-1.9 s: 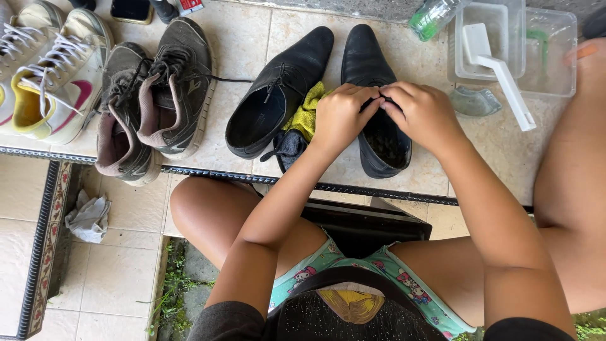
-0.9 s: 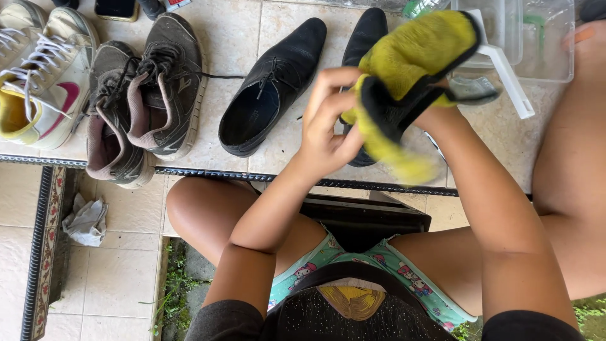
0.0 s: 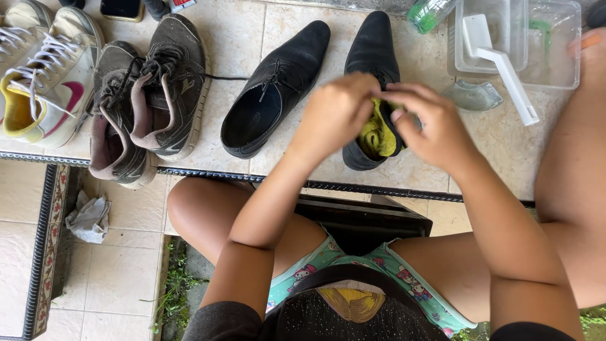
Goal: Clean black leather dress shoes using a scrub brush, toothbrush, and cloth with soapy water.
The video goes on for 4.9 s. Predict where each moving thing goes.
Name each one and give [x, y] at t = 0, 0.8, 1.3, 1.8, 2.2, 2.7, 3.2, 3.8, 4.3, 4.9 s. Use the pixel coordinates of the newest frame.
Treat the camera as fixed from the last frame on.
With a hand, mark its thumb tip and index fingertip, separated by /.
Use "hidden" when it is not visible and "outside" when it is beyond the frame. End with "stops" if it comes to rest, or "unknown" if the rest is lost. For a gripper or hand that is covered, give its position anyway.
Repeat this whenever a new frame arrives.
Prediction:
yellow and black cloth: [381, 131] [367, 140] [376, 141] [373, 140] [376, 127] [355, 127] [370, 125] [379, 139] [365, 127] [382, 100]
left hand: [362, 96]/[371, 97] [370, 78]/[375, 74] [361, 75]/[376, 60] [365, 81]/[379, 78] [371, 81]/[375, 78] [373, 76]/[373, 82] [377, 84]/[379, 76] [376, 87]/[381, 74] [382, 88]/[369, 91] [369, 88]/[380, 72]
right hand: [393, 110]/[384, 91] [371, 149]/[371, 136] [380, 158]/[369, 145] [387, 156]/[375, 153] [388, 161]/[362, 147] [365, 134]/[362, 123] [379, 145]/[370, 138] [377, 149]/[372, 140] [367, 129]/[361, 115] [385, 129]/[376, 116]

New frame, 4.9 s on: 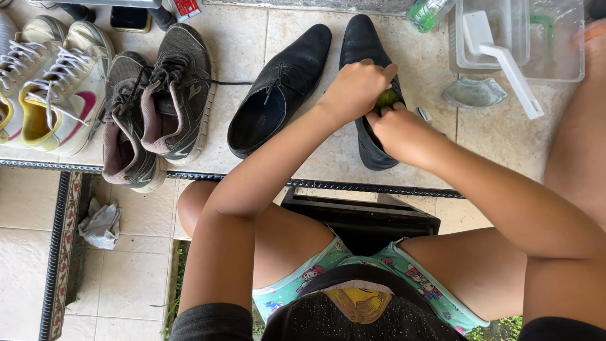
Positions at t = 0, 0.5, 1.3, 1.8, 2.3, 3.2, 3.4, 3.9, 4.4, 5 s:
black leather dress shoe: [371, 93] [373, 94] [373, 93] [379, 94] [378, 94] [384, 97] [377, 91] [375, 98] [382, 98] [408, 99]
yellow and black cloth: [384, 102] [385, 113] [383, 129] [389, 131] [390, 119] [514, 122] [432, 127] [413, 138] [413, 137] [501, 117]
left hand: [371, 91]/[382, 74] [376, 86]/[383, 79] [383, 85]/[385, 80] [385, 90]/[390, 84] [387, 87]/[389, 78] [404, 123]/[402, 121] [399, 174]/[394, 157] [387, 172]/[376, 171] [375, 170]/[375, 176] [412, 129]/[416, 127]
right hand: [388, 130]/[378, 118] [396, 130]/[382, 112] [390, 136]/[391, 119] [409, 128]/[388, 118] [413, 134]/[395, 140] [526, 110]/[530, 84] [453, 129]/[432, 118] [422, 141]/[422, 144] [425, 150]/[419, 150] [519, 147]/[527, 104]

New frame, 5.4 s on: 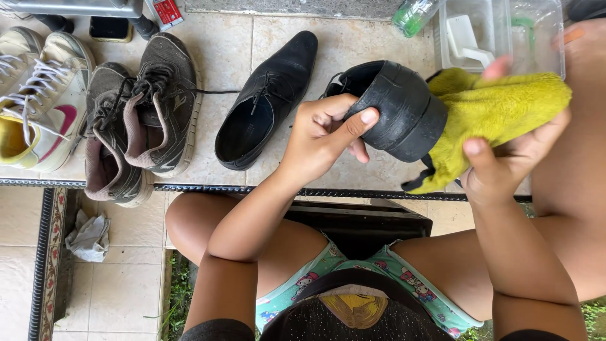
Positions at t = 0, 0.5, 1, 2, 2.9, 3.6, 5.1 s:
black leather dress shoe: [390, 109] [388, 121] [388, 128] [393, 130] [387, 128] [380, 125] [399, 130]
yellow and black cloth: [488, 116] [488, 120] [477, 134] [472, 140] [433, 152] [429, 145] [479, 123]
left hand: [372, 119]/[373, 129] [375, 138]/[376, 145] [382, 165]/[376, 147] [391, 171]/[389, 149] [375, 163]/[369, 143] [352, 140]/[348, 128] [388, 163]/[357, 149]
right hand: [471, 137]/[537, 90] [490, 119]/[485, 124] [452, 168]/[468, 158] [434, 176]/[447, 177] [440, 139]/[427, 110] [443, 143]/[434, 113] [464, 145]/[453, 121]

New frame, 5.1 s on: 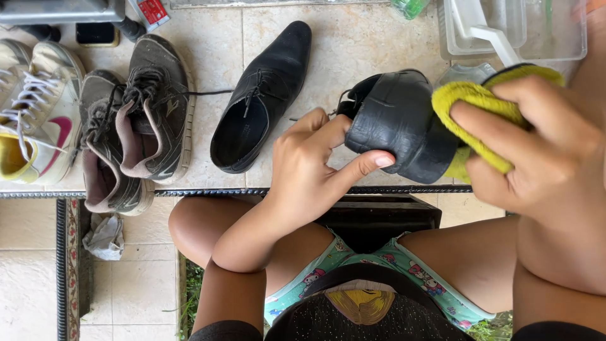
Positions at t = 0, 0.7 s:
yellow and black cloth: [488, 112] [481, 138]
left hand: [389, 160]/[355, 145] [384, 151]/[367, 149]
right hand: [470, 135]/[459, 110] [413, 169]/[419, 178]

